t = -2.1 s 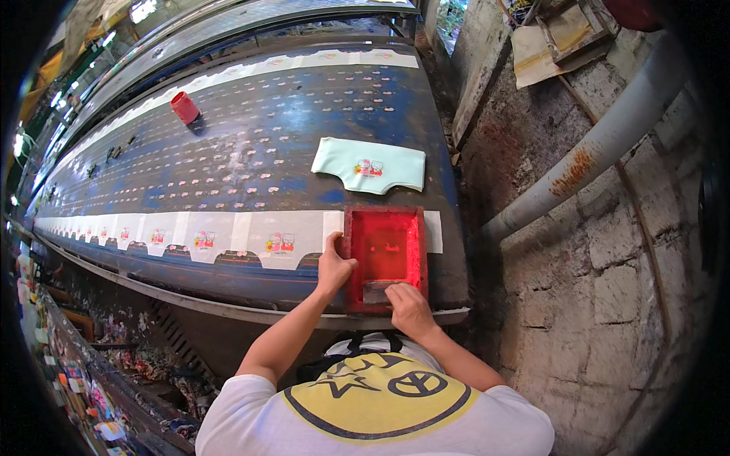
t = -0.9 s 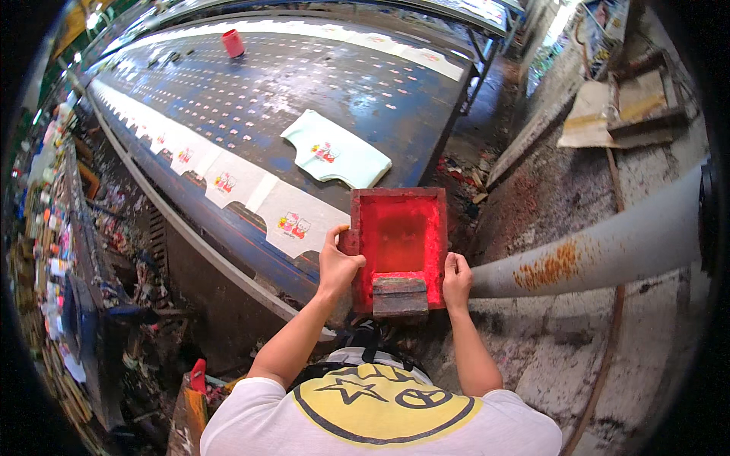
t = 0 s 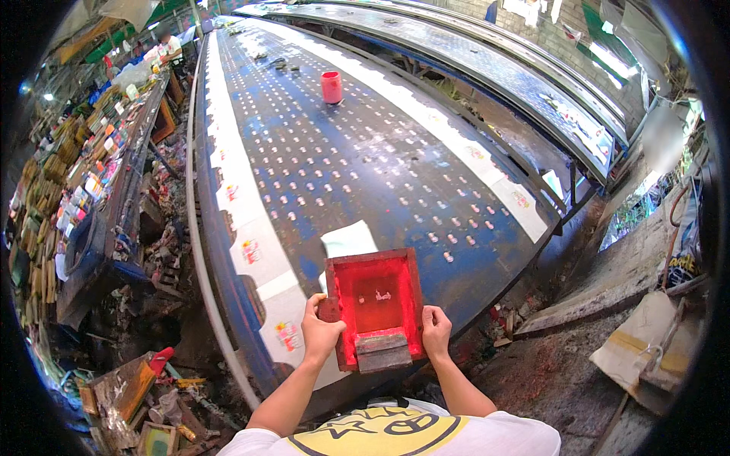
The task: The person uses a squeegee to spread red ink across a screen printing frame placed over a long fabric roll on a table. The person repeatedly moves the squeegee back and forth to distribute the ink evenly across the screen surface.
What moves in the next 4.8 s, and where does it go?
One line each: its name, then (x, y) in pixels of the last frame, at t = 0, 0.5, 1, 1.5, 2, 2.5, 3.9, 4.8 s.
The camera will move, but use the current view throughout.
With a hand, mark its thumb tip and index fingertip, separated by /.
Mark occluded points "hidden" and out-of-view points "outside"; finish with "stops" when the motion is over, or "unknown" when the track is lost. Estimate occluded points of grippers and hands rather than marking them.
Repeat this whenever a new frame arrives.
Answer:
red-inked wooden screen printing frame: (375, 308) (523, 253) (576, 224) (576, 187) (556, 161) (539, 186) (518, 206) (518, 200)
small dark squeegee: (382, 352) (517, 296) (568, 257) (577, 216) (567, 182) (551, 190) (527, 199) (527, 193)
left hand: (343, 321)/(326, 296) (503, 262)/(492, 235) (562, 222)/(556, 201) (568, 189)/(557, 173) (557, 172)/(545, 166) (552, 202)/(545, 211) (534, 220)/(531, 237) (532, 214)/(530, 232)
right hand: (426, 306)/(423, 310) (553, 261)/(548, 265) (595, 238)/(589, 243) (593, 194)/(589, 199) (563, 152)/(560, 156) (530, 162)/(526, 167) (510, 183)/(498, 187) (510, 174)/(500, 181)

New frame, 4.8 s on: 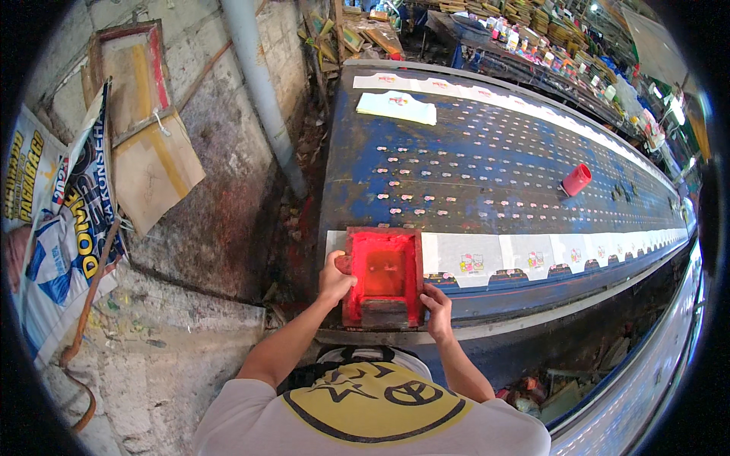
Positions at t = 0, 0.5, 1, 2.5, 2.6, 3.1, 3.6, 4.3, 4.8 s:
red-inked wooden screen printing frame: (383, 277) (383, 277) (384, 277) (391, 273) (409, 269) (469, 274) (468, 275) (466, 276) (506, 266)
small dark squeegee: (383, 312) (383, 312) (381, 313) (387, 298) (404, 295) (466, 295) (467, 297) (466, 285) (500, 287)
left hand: (355, 279)/(342, 254) (353, 280)/(341, 254) (354, 280)/(342, 254) (360, 277)/(348, 251) (376, 275)/(362, 249) (442, 280)/(428, 256) (446, 280)/(432, 255) (443, 280)/(429, 257) (482, 271)/(469, 247)
right hand: (422, 296)/(422, 285) (424, 294)/(421, 286) (386, 340)/(386, 314) (400, 313)/(397, 293) (415, 311)/(415, 290) (479, 307)/(478, 292) (479, 309)/(478, 291) (478, 293)/(476, 280) (514, 297)/(513, 281)

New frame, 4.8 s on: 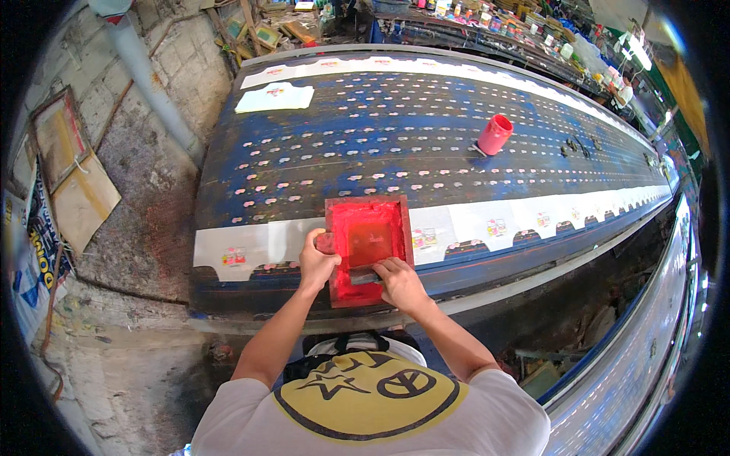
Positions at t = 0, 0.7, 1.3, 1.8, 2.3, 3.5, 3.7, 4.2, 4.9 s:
red-inked wooden screen printing frame: (370, 250) (422, 252) (421, 251) (424, 252) (485, 237) (494, 243) (493, 244) (518, 230) (539, 230)
small dark squeegee: (370, 275) (427, 272) (426, 266) (429, 276) (489, 256) (496, 219) (494, 228) (523, 247) (550, 244)
left hand: (339, 257)/(323, 231) (394, 259)/(377, 235) (394, 256)/(377, 235) (396, 257)/(379, 235) (458, 247)/(442, 226) (475, 250)/(461, 230) (474, 249)/(460, 228) (496, 237)/(483, 217) (526, 237)/(514, 219)
right hand: (384, 287)/(376, 268) (440, 280)/(433, 266) (439, 268)/(432, 258) (441, 282)/(434, 268) (501, 265)/(495, 249) (503, 230)/(502, 222) (503, 235)/(500, 226) (533, 255)/(529, 242) (557, 251)/(553, 239)

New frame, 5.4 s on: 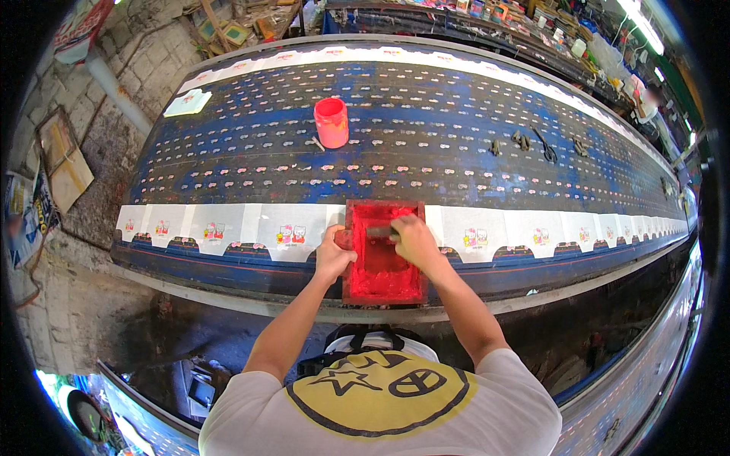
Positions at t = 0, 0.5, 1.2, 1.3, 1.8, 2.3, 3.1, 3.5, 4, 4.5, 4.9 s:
red-inked wooden screen printing frame: (384, 252) (387, 252) (473, 250) (473, 250) (471, 250) (472, 252) (541, 247) (534, 248) (534, 248) (553, 244) (582, 240)
small dark squeegee: (384, 233) (383, 274) (476, 270) (477, 269) (478, 270) (474, 270) (544, 261) (544, 262) (536, 229) (557, 260) (586, 253)
left hand: (353, 256)/(341, 228) (355, 256)/(342, 228) (445, 256)/(433, 231) (448, 256)/(435, 231) (446, 257)/(434, 231) (448, 256)/(435, 231) (519, 253)/(508, 231) (517, 253)/(507, 231) (519, 253)/(507, 231) (535, 249)/(523, 228) (566, 246)/(557, 228)
right hand: (395, 240)/(395, 233) (398, 285)/(393, 271) (487, 278)/(483, 265) (488, 278)/(484, 265) (488, 273)/(486, 265) (484, 276)/(481, 260) (552, 268)/(549, 257) (552, 269)/(548, 258) (541, 240)/(539, 230) (563, 267)/(562, 255) (591, 259)/(589, 248)

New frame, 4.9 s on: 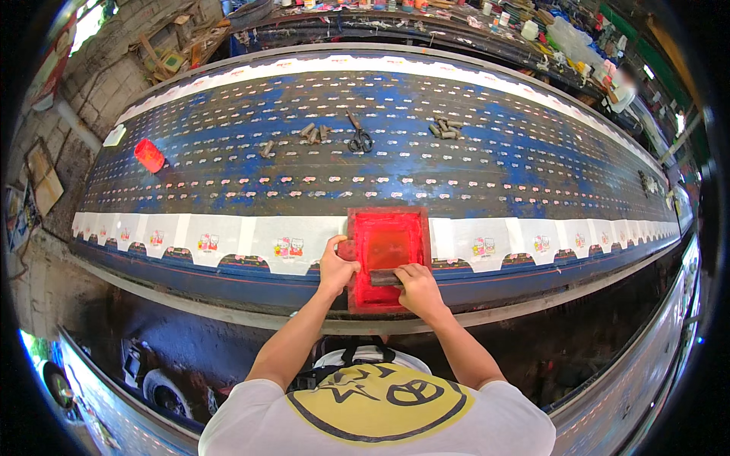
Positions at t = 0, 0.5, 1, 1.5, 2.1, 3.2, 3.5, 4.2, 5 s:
red-inked wooden screen printing frame: (389, 259) (395, 262) (394, 262) (412, 258) (480, 259) (478, 259) (477, 259) (495, 255) (537, 254)
small dark squeegee: (389, 278) (398, 281) (394, 235) (412, 278) (488, 273) (476, 255) (490, 259) (497, 269) (547, 266)
left hand: (357, 265)/(343, 239) (364, 268)/(351, 241) (365, 267)/(352, 241) (382, 265)/(368, 239) (456, 265)/(442, 241) (453, 255)/(442, 240) (449, 254)/(440, 241) (470, 260)/(454, 236) (521, 259)/(509, 238)
right hand: (404, 289)/(396, 272) (412, 292)/(405, 277) (404, 248)/(402, 237) (428, 288)/(421, 273) (499, 281)/(495, 268) (485, 259)/(482, 250) (497, 260)/(494, 253) (506, 274)/(506, 264) (552, 271)/(552, 260)

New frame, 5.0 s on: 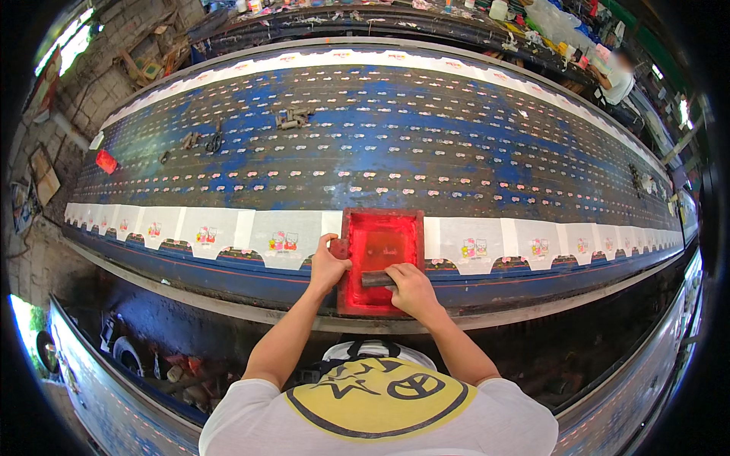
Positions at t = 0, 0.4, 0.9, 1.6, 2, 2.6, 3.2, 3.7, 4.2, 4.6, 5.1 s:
red-inked wooden screen printing frame: (382, 261) (382, 261) (380, 262) (446, 255) (470, 261) (471, 263) (471, 262) (529, 256) (535, 259) stops
small dark squeegee: (381, 279) (380, 283) (378, 227) (445, 275) (474, 277) (475, 281) (473, 285) (530, 274) (542, 275) (543, 277) (538, 246)
left hand: (349, 264)/(335, 236) (349, 265)/(337, 237) (352, 265)/(340, 237) (413, 261)/(397, 233) (444, 266)/(429, 239) (445, 263)/(429, 239) (446, 264)/(430, 239) (505, 260)/(491, 236) (517, 263)/(505, 239) stops
right hand: (392, 287)/(389, 273) (394, 292)/(389, 279) (387, 238)/(388, 230) (458, 282)/(454, 270) (486, 284)/(483, 274) (485, 284)/(483, 275) (485, 291)/(481, 279) (539, 279)/(537, 269) (549, 280)/(548, 271) (551, 283)/(549, 274) (544, 253)/(543, 246)

